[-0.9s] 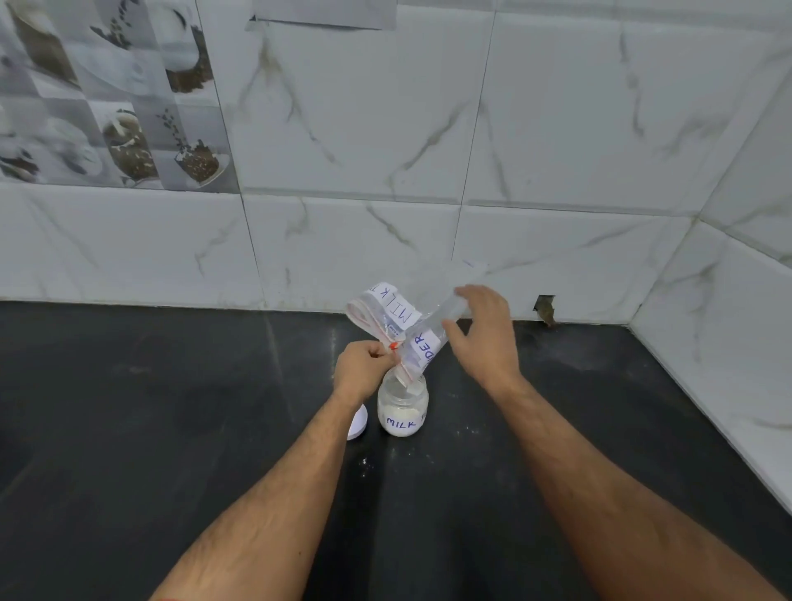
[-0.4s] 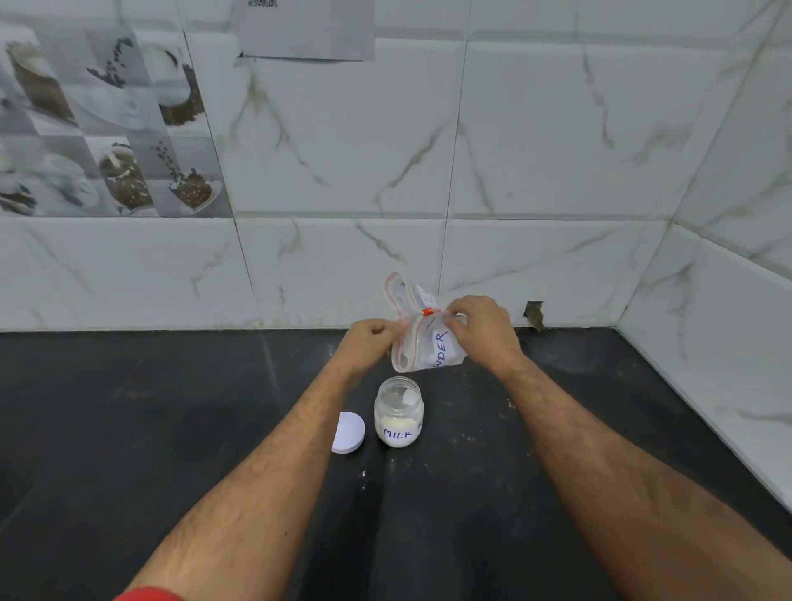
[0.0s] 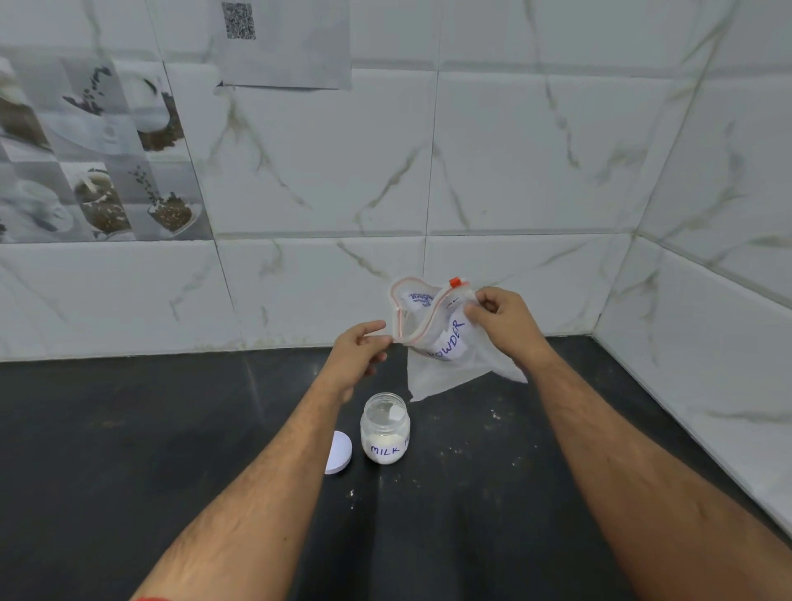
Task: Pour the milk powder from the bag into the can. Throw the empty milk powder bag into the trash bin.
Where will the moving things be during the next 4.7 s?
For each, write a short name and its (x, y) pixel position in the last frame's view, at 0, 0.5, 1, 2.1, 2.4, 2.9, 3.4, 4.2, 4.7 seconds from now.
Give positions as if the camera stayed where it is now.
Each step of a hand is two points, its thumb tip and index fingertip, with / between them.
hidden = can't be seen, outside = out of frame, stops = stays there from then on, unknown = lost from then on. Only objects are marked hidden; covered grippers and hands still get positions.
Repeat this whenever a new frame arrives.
clear zip bag labeled milk powder: (450, 344) (473, 366) (491, 382) (487, 355) (487, 352) (508, 395) (562, 418) outside outside
left hand: (387, 337)/(385, 327) (407, 319)/(412, 327) (385, 328)/(383, 338) (435, 336)/(439, 323) (430, 343)/(431, 326) (436, 347)/(454, 367) (437, 419)/(509, 427) outside/(772, 592) outside
right hand: (470, 310)/(469, 317) (499, 320)/(496, 323) (543, 323)/(539, 329) (531, 350)/(524, 317) (538, 349)/(535, 329) (574, 361)/(567, 356) (643, 397)/(646, 387) outside outside

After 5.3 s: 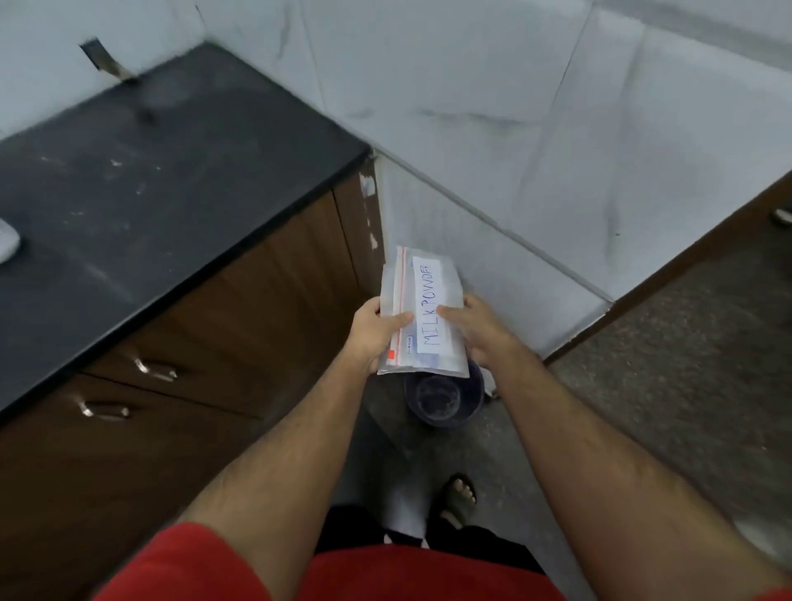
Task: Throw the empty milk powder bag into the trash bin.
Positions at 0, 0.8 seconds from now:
clear zip bag labeled milk powder: (424, 312) (437, 391)
left hand: (414, 315)/(403, 305) (433, 392)/(419, 378)
right hand: (433, 314)/(442, 306) (446, 393)/(452, 385)

